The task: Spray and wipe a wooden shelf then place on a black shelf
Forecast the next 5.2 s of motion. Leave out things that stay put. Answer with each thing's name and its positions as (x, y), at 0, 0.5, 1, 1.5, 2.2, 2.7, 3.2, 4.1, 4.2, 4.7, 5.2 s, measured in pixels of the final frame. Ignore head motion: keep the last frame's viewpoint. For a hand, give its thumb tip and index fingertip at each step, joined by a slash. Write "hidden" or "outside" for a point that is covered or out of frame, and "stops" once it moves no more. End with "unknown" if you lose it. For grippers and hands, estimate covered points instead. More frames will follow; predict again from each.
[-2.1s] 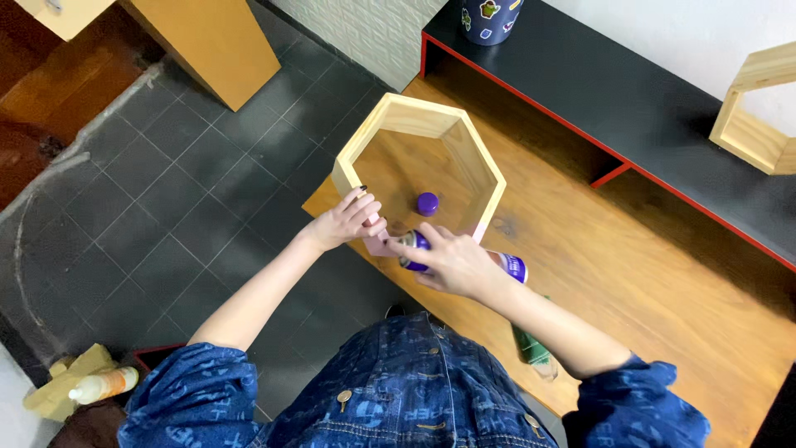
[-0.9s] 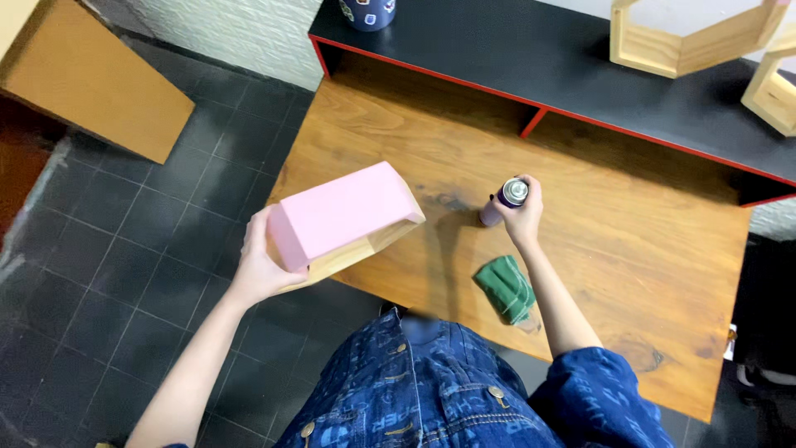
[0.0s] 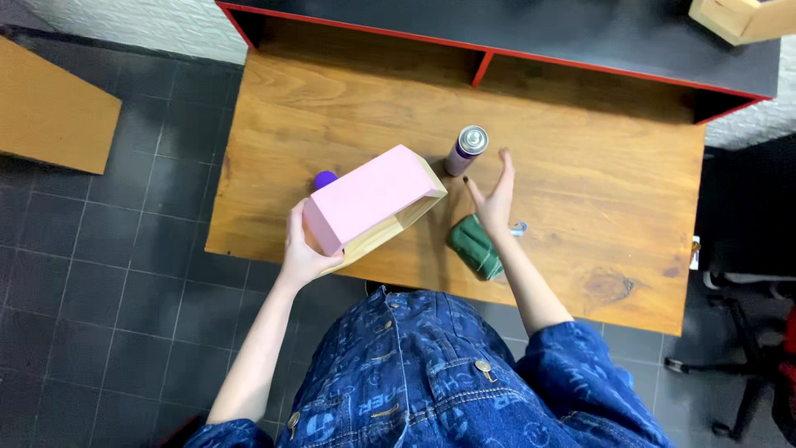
large pink and wood octagonal shelf: (374, 209) (387, 206) (392, 205) (389, 204) (384, 204) (377, 207) (389, 207) stops
green cloth: (475, 246) (475, 234) (488, 197) (352, 205) (346, 209) (474, 183) (499, 199) (374, 198) (364, 211) (387, 182) (414, 183)
left hand: (341, 256)/(308, 200) (349, 253)/(323, 194) (354, 257)/(329, 199) (364, 244)/(331, 191) (361, 242)/(331, 191) (396, 246)/(363, 170) (406, 231)/(401, 166) (362, 253)/(337, 197) stops
right hand: (468, 179)/(506, 148) (461, 252)/(459, 228) (486, 214)/(489, 191) (361, 230)/(340, 211) (355, 237)/(334, 215) (473, 198)/(470, 174) (494, 201)/(496, 181) (374, 224)/(359, 203) (368, 238)/(348, 218) (388, 209)/(374, 189) (415, 209)/(403, 187)

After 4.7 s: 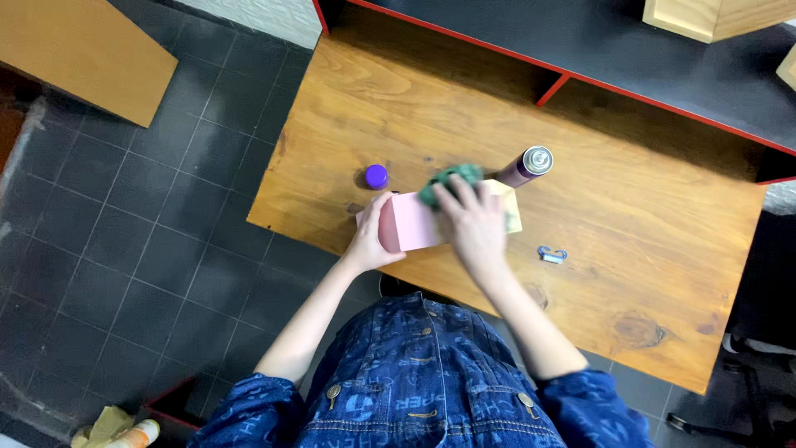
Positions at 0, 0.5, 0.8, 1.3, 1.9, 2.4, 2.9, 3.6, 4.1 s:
green cloth: (451, 187) (480, 192) (416, 213) (525, 201) (564, 205) (519, 185) (412, 215) (412, 210) (482, 189)
left hand: (402, 255)/(392, 193) (402, 254)/(391, 194) (400, 252)/(392, 193) (431, 253)/(422, 174) (465, 240)/(478, 173) (426, 249)/(419, 186) (406, 253)/(393, 197) (400, 255)/(388, 200) (400, 258)/(387, 198)
right hand: (444, 213)/(435, 190) (472, 218)/(466, 194) (415, 240)/(400, 218) (520, 224)/(513, 200) (556, 230)/(557, 205) (513, 211)/(507, 187) (414, 242)/(397, 221) (414, 236)/(398, 215) (472, 212)/(465, 188)

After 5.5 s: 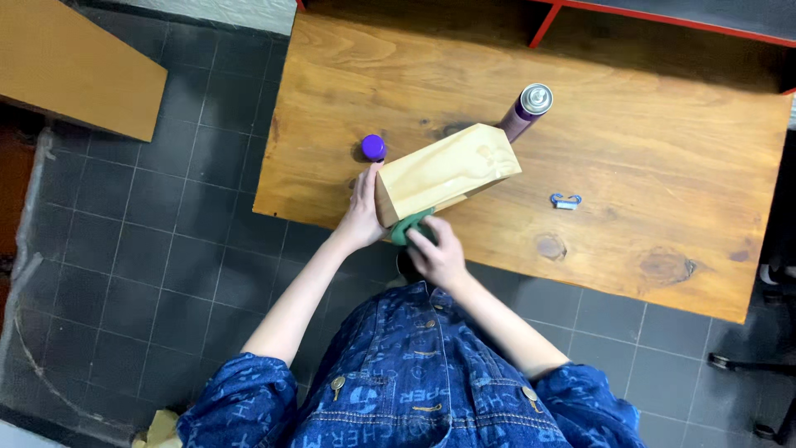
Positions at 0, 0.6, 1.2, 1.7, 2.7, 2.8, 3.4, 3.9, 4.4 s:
large pink and wood octagonal shelf: (445, 174) (444, 174) (444, 172) (440, 179) (461, 178) (456, 178) stops
green cloth: (413, 228) (413, 228) (405, 176) (527, 174) (555, 138) (546, 137) (451, 147) (479, 161) (423, 193)
left hand: (392, 226)/(378, 159) (391, 227)/(378, 160) (400, 225)/(381, 159) (441, 221)/(421, 136) (446, 217)/(421, 156) (439, 218)/(414, 159) (414, 224)/(388, 166) stops
right hand: (412, 244)/(409, 232) (413, 242)/(407, 232) (408, 197)/(394, 193) (534, 197)/(518, 180) (555, 160)/(547, 139) (546, 156)/(538, 136) (452, 173)/(434, 159) (488, 185)/(470, 171) (432, 218)/(409, 204)

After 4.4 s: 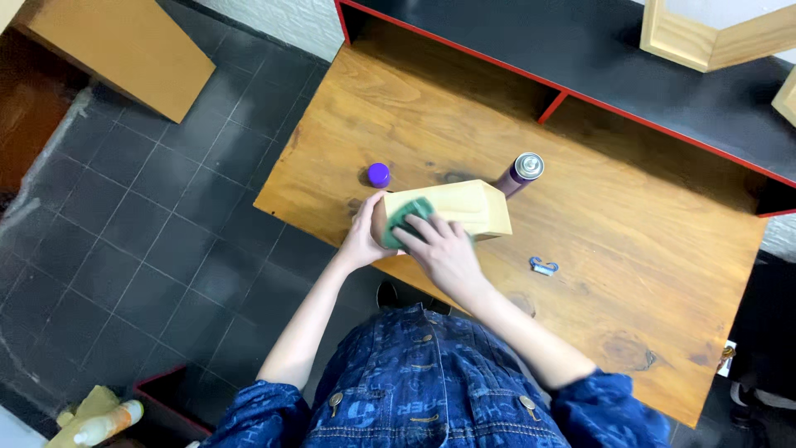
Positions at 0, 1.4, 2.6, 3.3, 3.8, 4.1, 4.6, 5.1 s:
green cloth: (409, 223) (540, 243) (479, 183) (456, 209) (393, 218) (466, 199) (395, 238) (505, 220)
left hand: (398, 252)/(386, 192) (467, 237)/(473, 172) (400, 248)/(387, 188) (395, 253)/(382, 194) (395, 250)/(381, 194) (393, 252)/(382, 194) (394, 246)/(378, 193) (395, 252)/(381, 192)
right hand: (412, 248)/(393, 230) (538, 260)/(537, 239) (474, 206)/(464, 185) (460, 232)/(446, 215) (392, 247)/(376, 227) (465, 226)/(455, 205) (400, 263)/(376, 252) (505, 235)/(491, 230)

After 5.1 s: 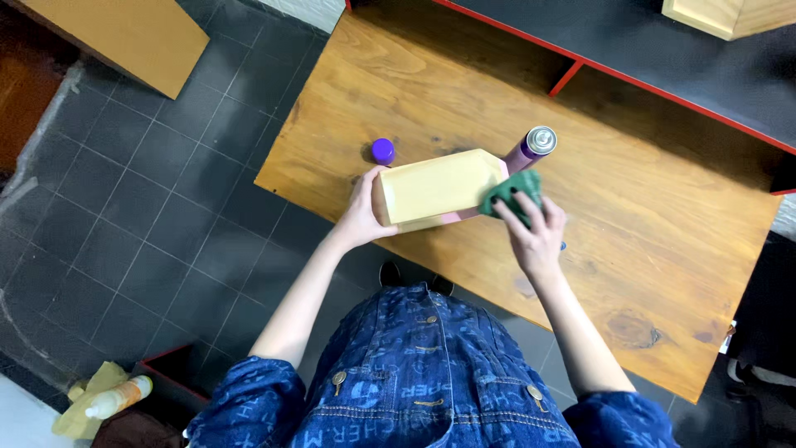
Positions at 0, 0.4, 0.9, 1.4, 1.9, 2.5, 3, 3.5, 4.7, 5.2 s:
green cloth: (512, 197) (581, 208) (582, 207) (548, 178) (480, 161) (415, 205) (441, 168) (486, 175) (539, 215) (531, 206)
left hand: (399, 230)/(384, 168) (461, 222)/(464, 142) (456, 223)/(463, 155) (426, 225)/(416, 160) (405, 230)/(393, 166) (399, 235)/(392, 174) (398, 234)/(390, 173) (398, 236)/(389, 174) (471, 226)/(464, 140) (441, 221)/(447, 159)
right hand: (512, 212)/(497, 207) (571, 223)/(575, 205) (572, 224)/(580, 201) (539, 198)/(542, 174) (473, 183)/(468, 160) (417, 235)/(399, 216) (437, 199)/(427, 176) (482, 204)/(473, 180) (539, 234)/(538, 212) (533, 221)/(531, 199)

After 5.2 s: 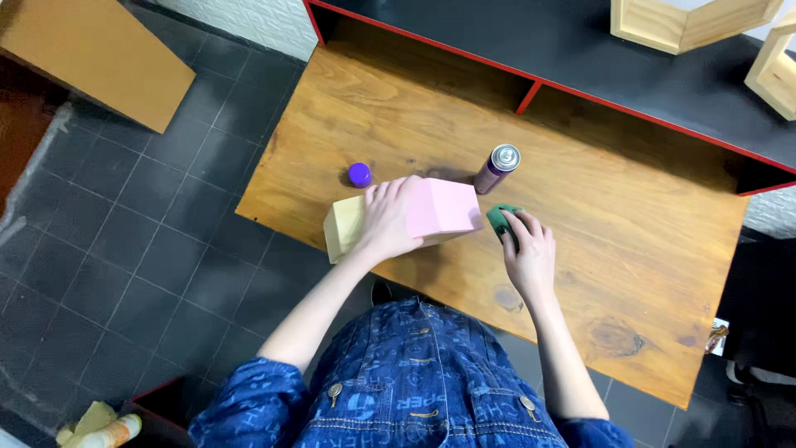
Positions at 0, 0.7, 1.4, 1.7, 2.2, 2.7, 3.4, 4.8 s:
large pink and wood octagonal shelf: (403, 217) (365, 224) (367, 211) (372, 188) (379, 155) (442, 69) outside outside
green cloth: (502, 221) (373, 198) (464, 250) (468, 270) (468, 270) (468, 270) (468, 270) hidden
left hand: (416, 241)/(417, 181) (351, 253)/(346, 189) (336, 244)/(316, 178) (314, 223)/(280, 155) (305, 188)/(274, 107) (324, 93)/(262, 1) (404, 2)/outside outside
right hand: (506, 235)/(503, 214) (377, 222)/(361, 199) (466, 261)/(466, 245) (462, 239)/(461, 223) (445, 186)/(450, 175) (502, 140)/(507, 131) (552, 32)/(557, 28) outside

